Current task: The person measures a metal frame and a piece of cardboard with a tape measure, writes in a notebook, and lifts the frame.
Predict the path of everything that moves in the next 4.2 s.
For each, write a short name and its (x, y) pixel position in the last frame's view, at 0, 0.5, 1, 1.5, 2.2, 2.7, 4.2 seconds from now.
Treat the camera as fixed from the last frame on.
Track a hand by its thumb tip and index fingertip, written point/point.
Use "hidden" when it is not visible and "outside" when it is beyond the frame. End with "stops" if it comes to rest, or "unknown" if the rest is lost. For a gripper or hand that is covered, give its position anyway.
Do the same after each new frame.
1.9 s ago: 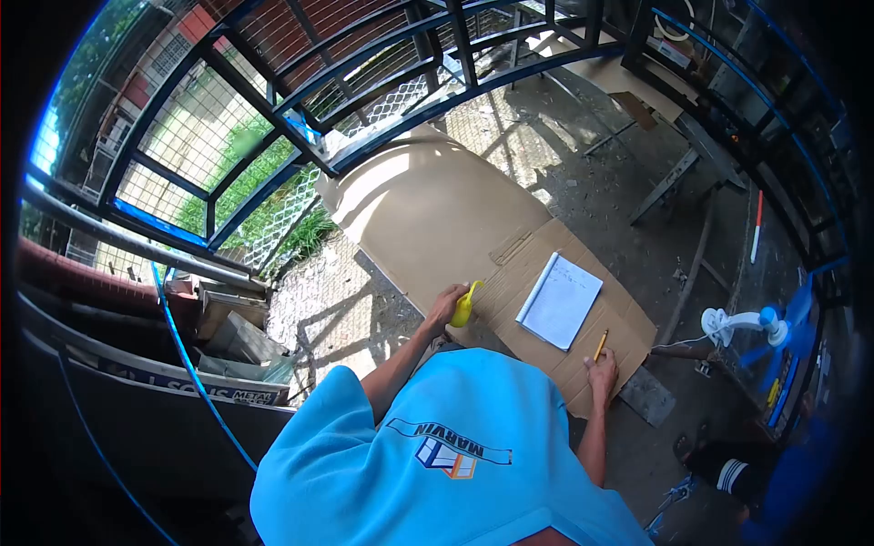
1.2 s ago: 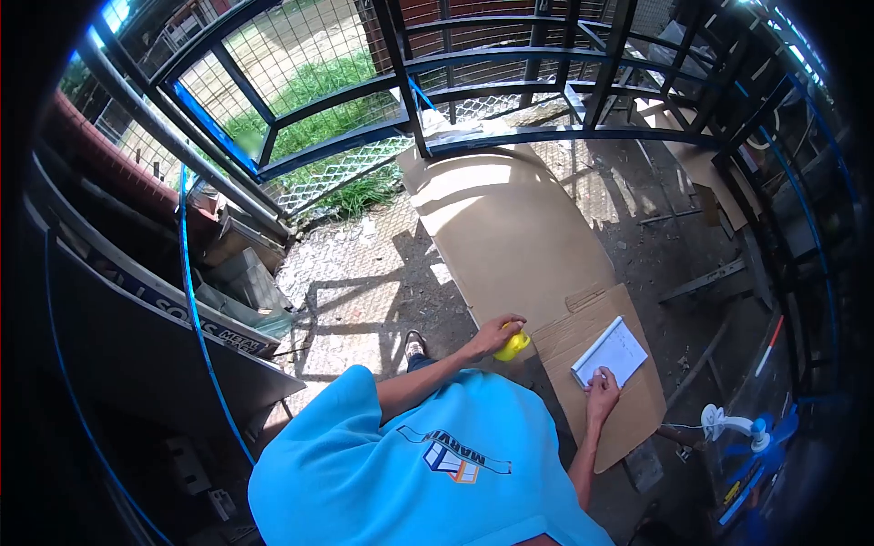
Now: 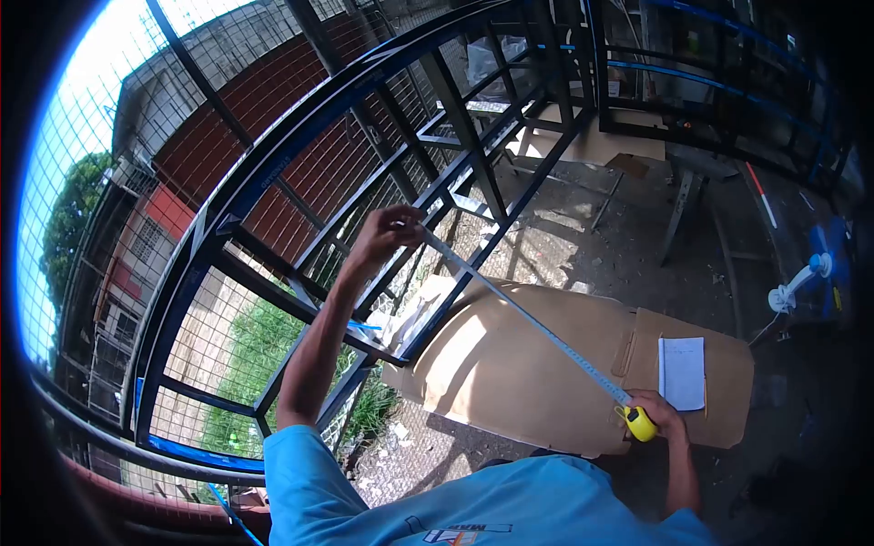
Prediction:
yellow tape measure: (639, 423) (728, 324) (732, 314) (627, 258) (682, 318) (698, 345) (701, 352)
left hand: (419, 228)/(420, 218) (283, 12)/(290, 6) (325, 123)/(325, 112) (309, 302)/(311, 299) (310, 313)/(314, 302) stops
right hand: (632, 405)/(621, 402) (738, 402)/(738, 405) (766, 389)/(759, 394) (656, 229)/(656, 243) (682, 277)/(685, 288) (698, 304)/(700, 302) (702, 313)/(706, 306)

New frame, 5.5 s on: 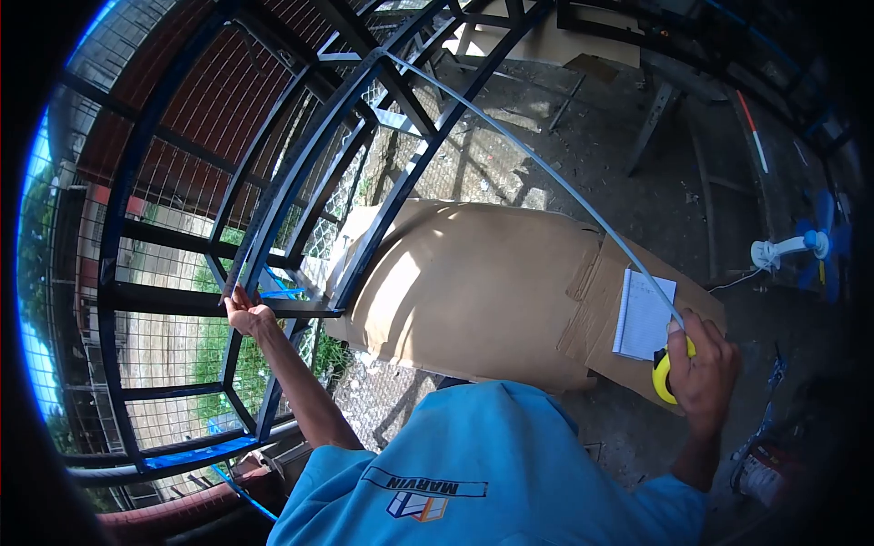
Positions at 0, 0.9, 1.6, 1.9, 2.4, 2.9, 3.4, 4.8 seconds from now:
yellow tape measure: (666, 374) (589, 456) (570, 518) (622, 500) (658, 475) (665, 512) (574, 508) (623, 501)
white notebook: (642, 315) (642, 315) (646, 317) (636, 320) (623, 324) stops
left hand: (224, 301)/(227, 292) (366, 280)/(361, 269) (634, 338)/(626, 319) (616, 341)/(606, 308) (671, 350)/(671, 362) (438, 215)/(455, 191) (537, 416)/(543, 399) (558, 421)/(567, 411)
right hand: (678, 330)/(685, 315) (587, 428)/(582, 429) (590, 503)/(577, 499) (639, 478)/(627, 478) (664, 448)/(653, 457) (658, 466)/(647, 472) (579, 476)/(563, 479) (608, 476)/(605, 483)

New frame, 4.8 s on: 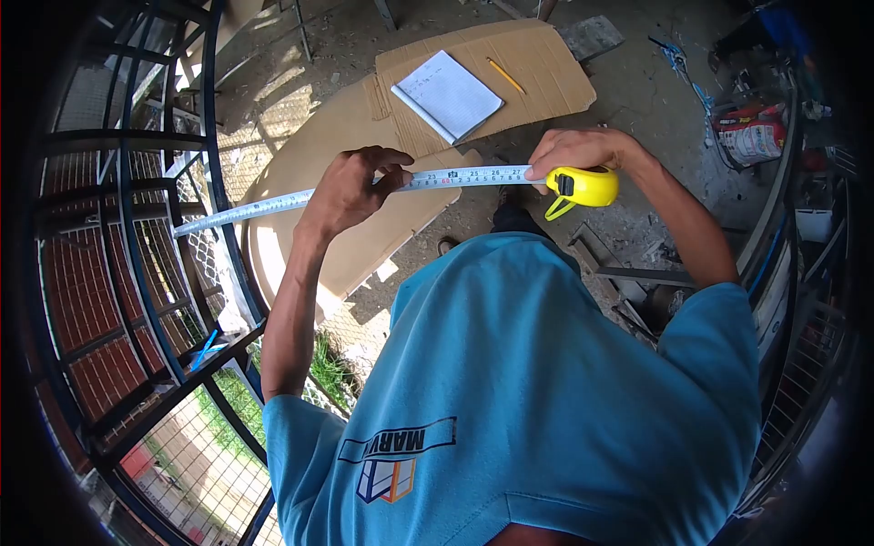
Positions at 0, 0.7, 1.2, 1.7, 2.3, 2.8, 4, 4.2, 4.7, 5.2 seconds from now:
yellow tape measure: (583, 186) (579, 193) (564, 194) (568, 199) (516, 210) (521, 210) (513, 205) (512, 205) (509, 204) (504, 204)
left hand: (404, 178)/(407, 165) (410, 193)/(420, 192) (410, 192)/(418, 194) (423, 196)/(424, 201) (402, 221)/(408, 220) (419, 245)/(439, 211) (412, 237)/(432, 206) (412, 237)/(432, 206) unknown
right hand: (531, 179)/(548, 193) (523, 179)/(528, 198) (510, 183)/(514, 199) (515, 187)/(521, 203) (456, 206)/(472, 218) (463, 209)/(478, 221) (458, 204)/(471, 220) (457, 204)/(470, 220) (449, 202)/(467, 220) (448, 196)/(463, 216)

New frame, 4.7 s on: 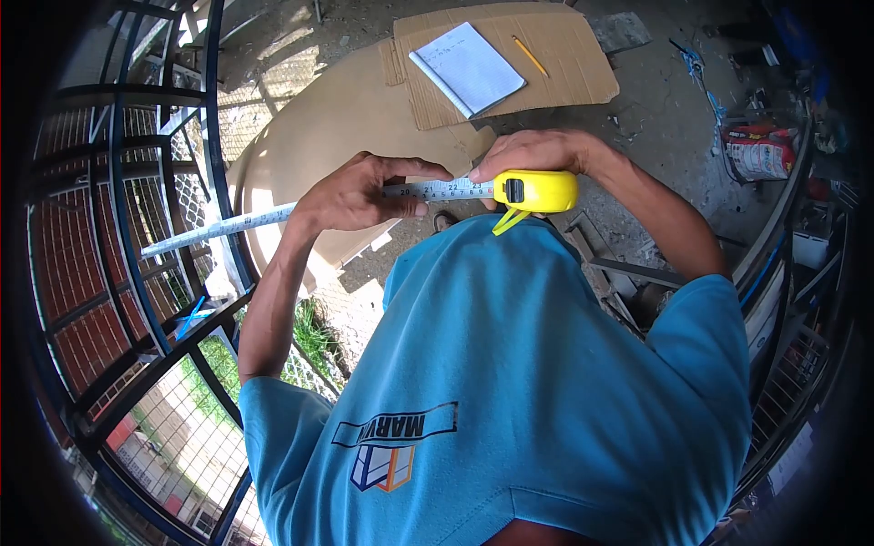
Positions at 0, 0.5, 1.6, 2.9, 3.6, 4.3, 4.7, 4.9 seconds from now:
right hand: (475, 180)/(488, 200) (474, 174)/(484, 196) (477, 172)/(486, 191) (482, 159)/(490, 172) (479, 159)/(487, 175) (479, 166)/(485, 183) stops

